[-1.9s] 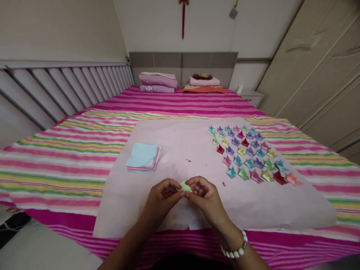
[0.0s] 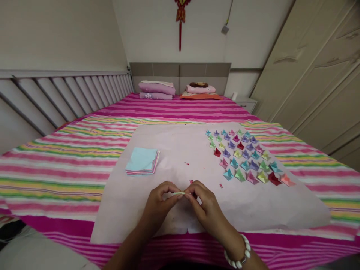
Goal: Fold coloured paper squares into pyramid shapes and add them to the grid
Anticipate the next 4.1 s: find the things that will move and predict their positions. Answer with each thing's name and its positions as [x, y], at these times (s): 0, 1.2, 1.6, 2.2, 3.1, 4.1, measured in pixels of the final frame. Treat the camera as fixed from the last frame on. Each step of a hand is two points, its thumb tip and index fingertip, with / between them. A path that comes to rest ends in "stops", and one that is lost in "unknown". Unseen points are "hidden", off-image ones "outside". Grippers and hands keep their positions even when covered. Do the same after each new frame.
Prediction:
light green origami piece: [179, 194] hidden [185, 222] [183, 211] [184, 187] [184, 176]
right hand: [187, 193]/[184, 199] [186, 213]/[190, 215] [187, 215]/[190, 222] [187, 210]/[192, 214] [189, 184]/[190, 188] [188, 176]/[188, 177]

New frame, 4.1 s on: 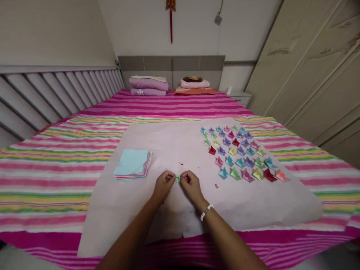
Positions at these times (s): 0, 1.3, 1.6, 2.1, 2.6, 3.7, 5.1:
light green origami piece: [178, 178] [179, 177] [180, 177] [184, 174] [212, 180] [201, 138] [195, 130]
left hand: [175, 176]/[175, 177] [176, 177]/[180, 176] [176, 177]/[179, 176] [169, 167]/[169, 163] [170, 170]/[169, 166] [169, 172]/[169, 167] [168, 172]/[172, 169]
right hand: [182, 178]/[181, 179] [183, 179]/[180, 179] [184, 182]/[179, 180] [188, 180]/[186, 182] [215, 189]/[211, 190] [205, 140]/[202, 142] [172, 150]/[170, 151]

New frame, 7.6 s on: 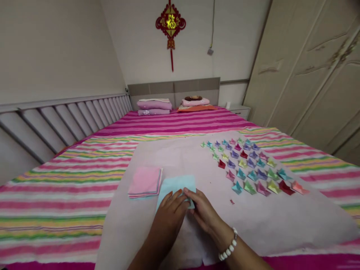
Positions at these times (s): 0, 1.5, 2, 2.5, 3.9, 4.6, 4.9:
light blue paper square: [177, 189] [200, 215] [203, 224] [198, 207] [191, 214] [196, 194] [204, 196]
left hand: [182, 209]/[191, 203] [192, 217]/[187, 201] [188, 213]/[184, 218] [191, 215]/[196, 207] [191, 216]/[195, 208] [205, 204]/[204, 201] [204, 200]/[203, 197]
right hand: [184, 189]/[181, 192] [216, 221]/[212, 198] [217, 211]/[218, 211] [212, 207]/[214, 206] [210, 233]/[203, 229] [207, 206]/[206, 190] [211, 204]/[215, 208]

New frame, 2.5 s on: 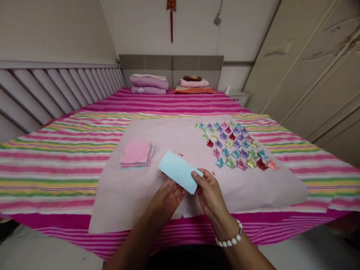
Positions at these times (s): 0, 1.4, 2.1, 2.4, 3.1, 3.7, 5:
light blue paper square: [181, 172] [174, 176] [179, 161] [187, 161] [190, 177] [190, 188] [189, 185]
left hand: [174, 178]/[180, 173] [173, 177]/[178, 173] [187, 168]/[186, 168] [187, 165]/[186, 164] [188, 179]/[184, 167] [187, 182]/[183, 180] [184, 182]/[181, 182]
right hand: [193, 171]/[195, 172] [188, 191]/[183, 187] [188, 169]/[190, 159] [192, 168]/[195, 172] [193, 171]/[191, 167] [184, 176]/[187, 172] [192, 178]/[191, 178]

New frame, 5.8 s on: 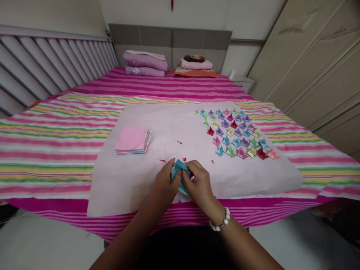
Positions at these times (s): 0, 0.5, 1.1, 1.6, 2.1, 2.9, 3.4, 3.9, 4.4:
light blue paper square: [181, 174] [183, 169] [182, 164] [183, 168] [181, 169] [182, 168] [180, 168] [182, 171] [179, 174]
left hand: [182, 173]/[178, 160] [178, 162]/[184, 162] [182, 167]/[181, 168] [180, 173]/[178, 162] [184, 178]/[183, 168] [180, 173]/[186, 172] [182, 173]/[180, 166] [181, 175]/[179, 172] [173, 162]/[180, 167]
right hand: [185, 171]/[179, 171] [190, 165]/[188, 163] [183, 169]/[185, 169] [184, 172]/[186, 176] [183, 171]/[185, 174] [183, 173]/[183, 174] [182, 172]/[184, 173] [184, 173]/[187, 158] [187, 171]/[188, 174]

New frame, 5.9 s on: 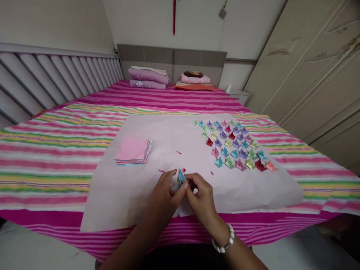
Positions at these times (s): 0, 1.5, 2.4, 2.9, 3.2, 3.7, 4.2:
left hand: [185, 184]/[178, 171] [183, 183]/[180, 184] [180, 184]/[182, 181] [180, 184]/[184, 183] [183, 187]/[182, 183] [181, 187]/[181, 179] [181, 187]/[181, 188]
right hand: [186, 182]/[181, 180] [179, 185]/[183, 188] [179, 188]/[182, 193] [180, 188]/[181, 190] [183, 185]/[182, 192] [185, 183]/[188, 185] [183, 186]/[183, 179]

